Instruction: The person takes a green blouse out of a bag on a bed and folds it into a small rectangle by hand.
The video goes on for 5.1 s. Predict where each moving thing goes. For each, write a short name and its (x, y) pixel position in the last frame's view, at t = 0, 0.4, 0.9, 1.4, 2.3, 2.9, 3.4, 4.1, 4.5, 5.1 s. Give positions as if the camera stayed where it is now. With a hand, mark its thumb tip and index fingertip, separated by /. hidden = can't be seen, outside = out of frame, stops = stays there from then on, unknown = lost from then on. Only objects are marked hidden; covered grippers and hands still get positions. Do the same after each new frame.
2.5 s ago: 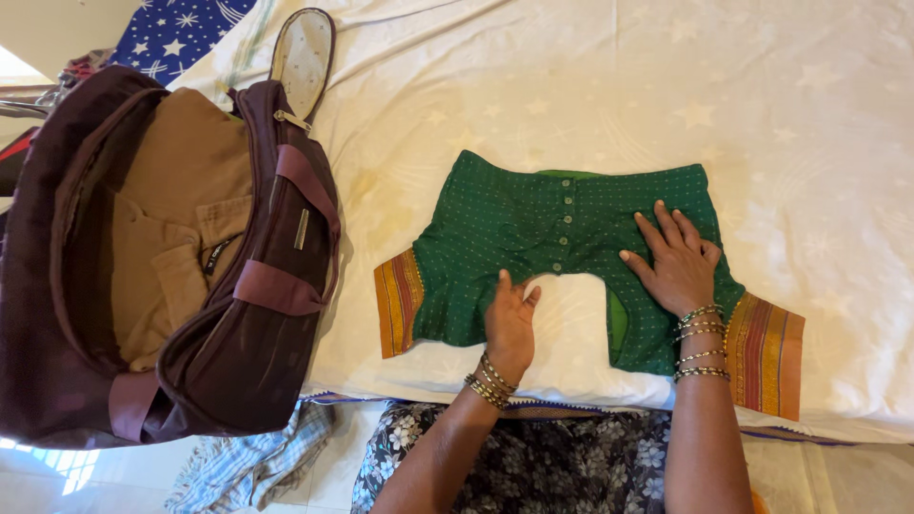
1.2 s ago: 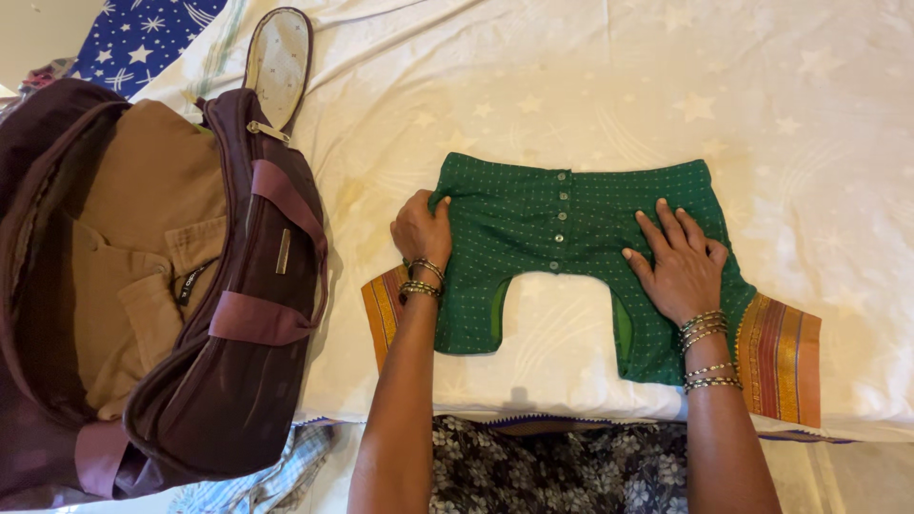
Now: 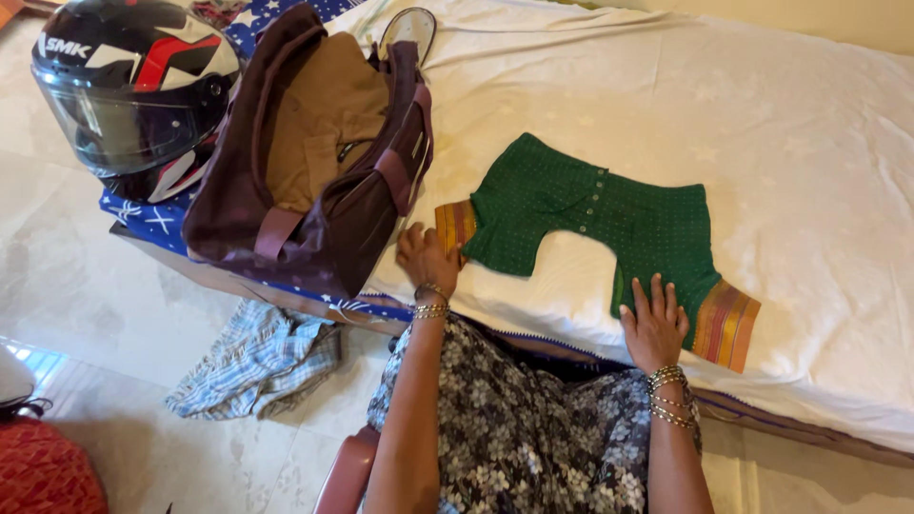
left hand: (455, 247)/(431, 233) (453, 251)/(432, 247) (445, 251)/(437, 252) (449, 247)/(440, 244) (502, 255)/(497, 237) (494, 235)/(478, 207) (451, 213)/(434, 204) (416, 255)/(405, 247) (417, 254)/(411, 256) (445, 254)/(436, 236)
right hand: (623, 308)/(636, 281) (602, 320)/(625, 296) (512, 277)/(523, 256) (528, 277)/(525, 264) (528, 281)/(536, 258) (523, 287)/(526, 264) stops

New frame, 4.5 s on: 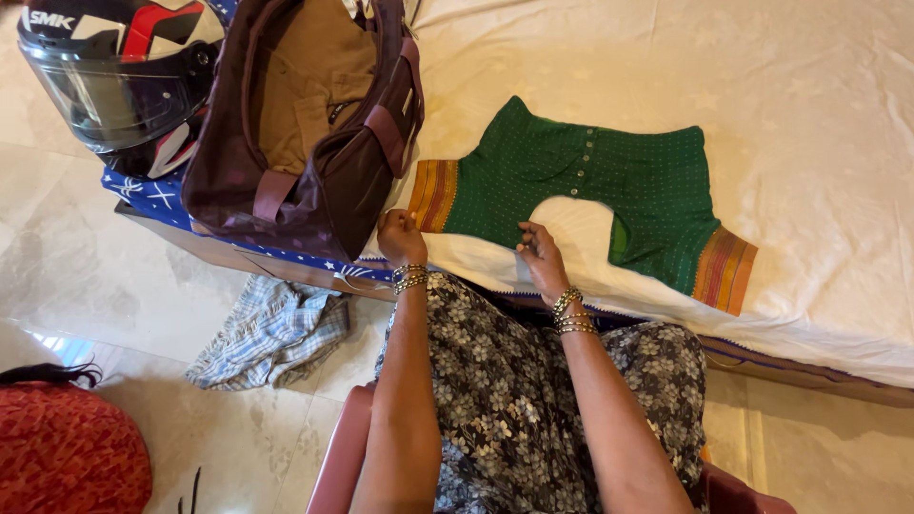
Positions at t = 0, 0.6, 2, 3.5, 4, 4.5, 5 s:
left hand: (413, 215)/(407, 217) (441, 212)/(431, 195) (432, 201)/(408, 184) (407, 208)/(399, 205) (410, 211)/(403, 203) (409, 213)/(402, 206) (407, 215)/(393, 208)
right hand: (516, 249)/(519, 227) (516, 250)/(520, 227) (516, 252)/(518, 229) (725, 289)/(736, 288) (691, 268)/(696, 262) (680, 275)/(669, 257) (661, 281)/(688, 258)

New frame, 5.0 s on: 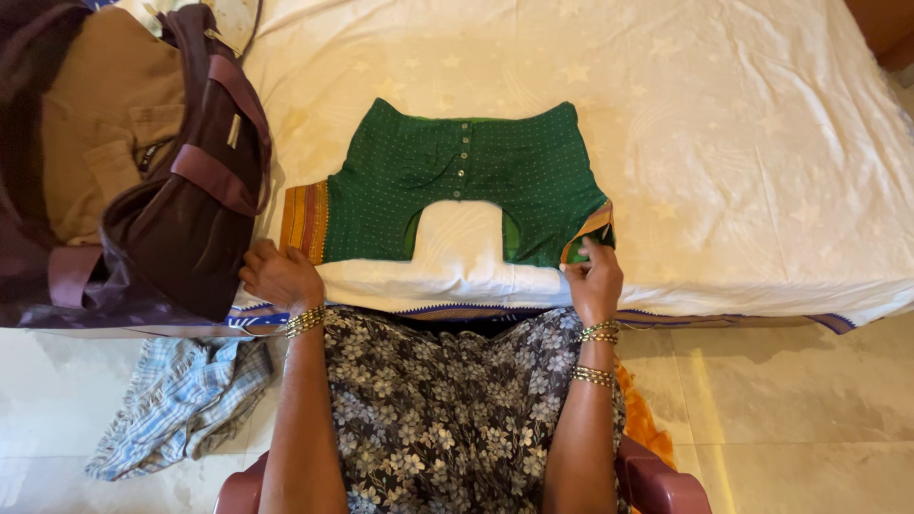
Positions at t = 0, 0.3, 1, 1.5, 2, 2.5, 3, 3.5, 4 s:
left hand: (289, 249)/(271, 245) (287, 255)/(274, 254) (289, 257)/(274, 259) (301, 249)/(269, 250) (350, 235)/(320, 207) (341, 235)/(315, 214) (335, 232)/(308, 214) (364, 241)/(343, 221) (534, 221)/(525, 227)
right hand: (565, 267)/(586, 240) (579, 271)/(589, 253) (634, 269)/(637, 268) (605, 257)/(657, 252) (592, 226)/(618, 204) (598, 232)/(627, 209) (577, 248)/(615, 224) (556, 239)/(593, 210) (547, 247)/(586, 208)

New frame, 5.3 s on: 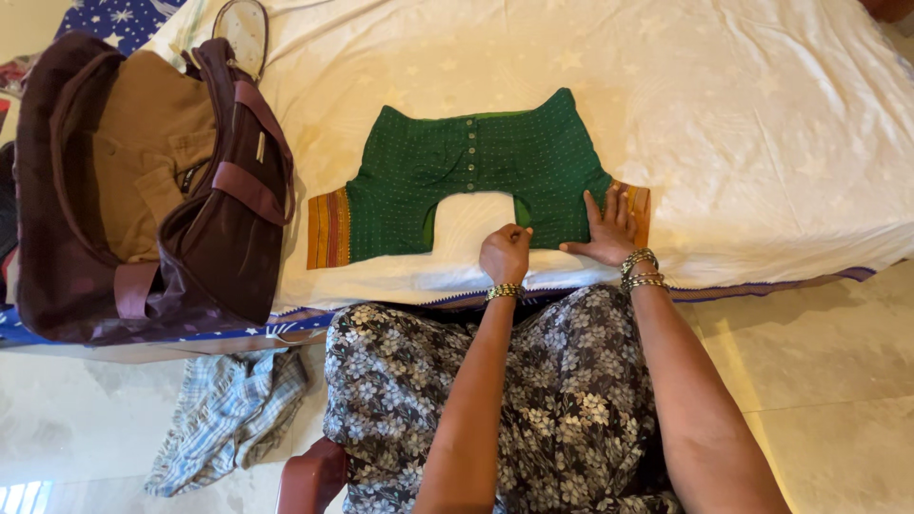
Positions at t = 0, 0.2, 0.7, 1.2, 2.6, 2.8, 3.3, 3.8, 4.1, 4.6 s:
left hand: (530, 228)/(523, 235) (530, 243)/(521, 235) (516, 247)/(544, 223) (525, 253)/(531, 214) (512, 238)/(517, 229) (512, 216)/(512, 203) (571, 187)/(577, 162) (553, 194)/(555, 162) (549, 288)/(560, 260) (465, 289)/(443, 264)
right hand: (560, 251)/(589, 192) (558, 248)/(595, 191) (627, 241)/(667, 241) (641, 253)/(674, 249) (538, 269)/(533, 246) (535, 259)/(536, 240) (537, 256)/(541, 255) (567, 232)/(577, 218) (625, 246)/(642, 236) (655, 240)/(679, 247)

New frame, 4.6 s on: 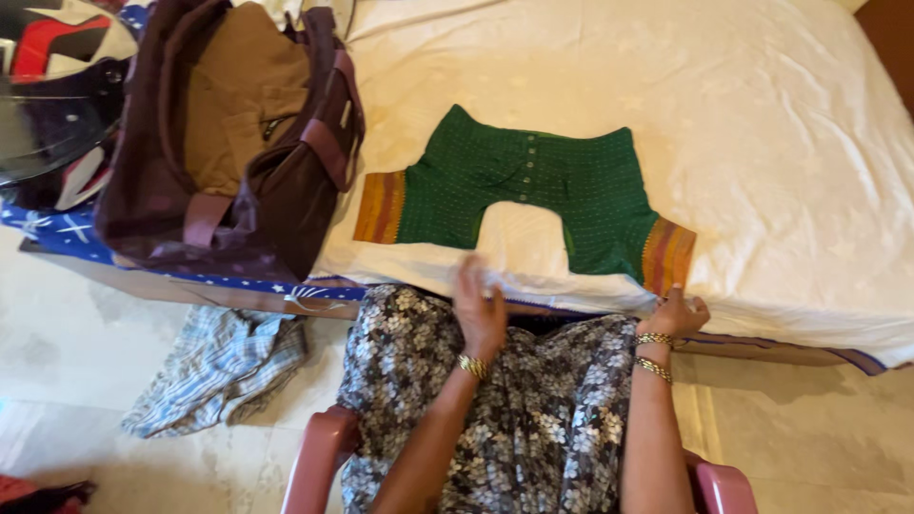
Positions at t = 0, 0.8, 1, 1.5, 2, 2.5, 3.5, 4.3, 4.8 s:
green blouse with orange cuffs: (527, 186) (469, 158) (446, 154) (442, 160) (445, 164) (452, 158) stops
left hand: (494, 290)/(479, 262) (422, 252)/(423, 238) (401, 252)/(400, 237) (378, 247)/(376, 237) (424, 243)/(412, 219) (437, 201)/(433, 176) (452, 196)/(459, 181) (468, 238)/(475, 205) (458, 218)/(474, 205)
right hand: (676, 283)/(696, 294) (493, 144)/(484, 126) (380, 202)/(363, 185) (374, 225)/(370, 214) (506, 219)/(511, 197) (476, 213)/(464, 180) (501, 176)/(504, 165) (505, 170)/(507, 169) (504, 165)/(508, 163)

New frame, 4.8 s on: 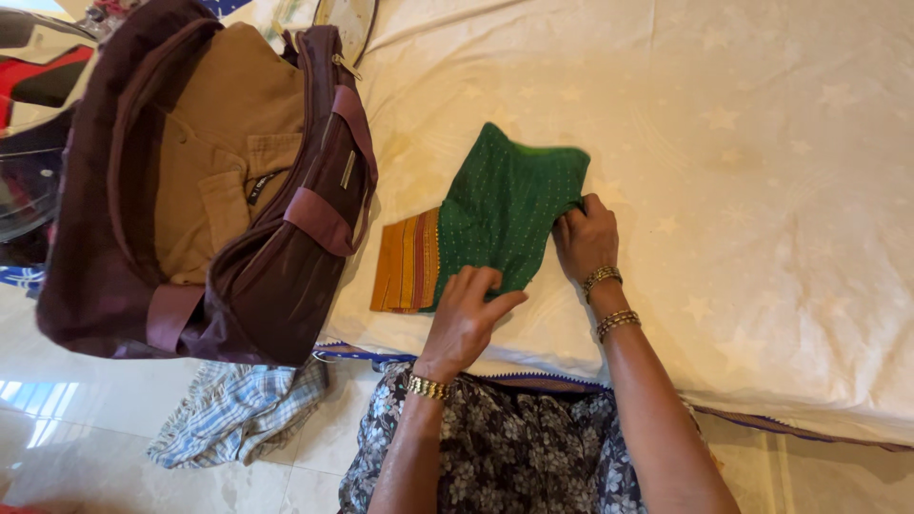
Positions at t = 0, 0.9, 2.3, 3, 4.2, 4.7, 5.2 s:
green blouse with orange cuffs: (500, 218) outside (604, 240) (608, 233) (593, 238) (585, 244) (595, 239)
left hand: (497, 310)/(518, 293) outside (516, 271)/(491, 250) (502, 266)/(495, 264) (506, 289)/(480, 269) (583, 310)/(572, 256) (585, 306)/(562, 247)
right hand: (556, 223)/(562, 221) outside (652, 267)/(655, 257) (535, 311)/(534, 283) (576, 278)/(604, 254) (564, 212)/(577, 175) (608, 159)/(643, 140)

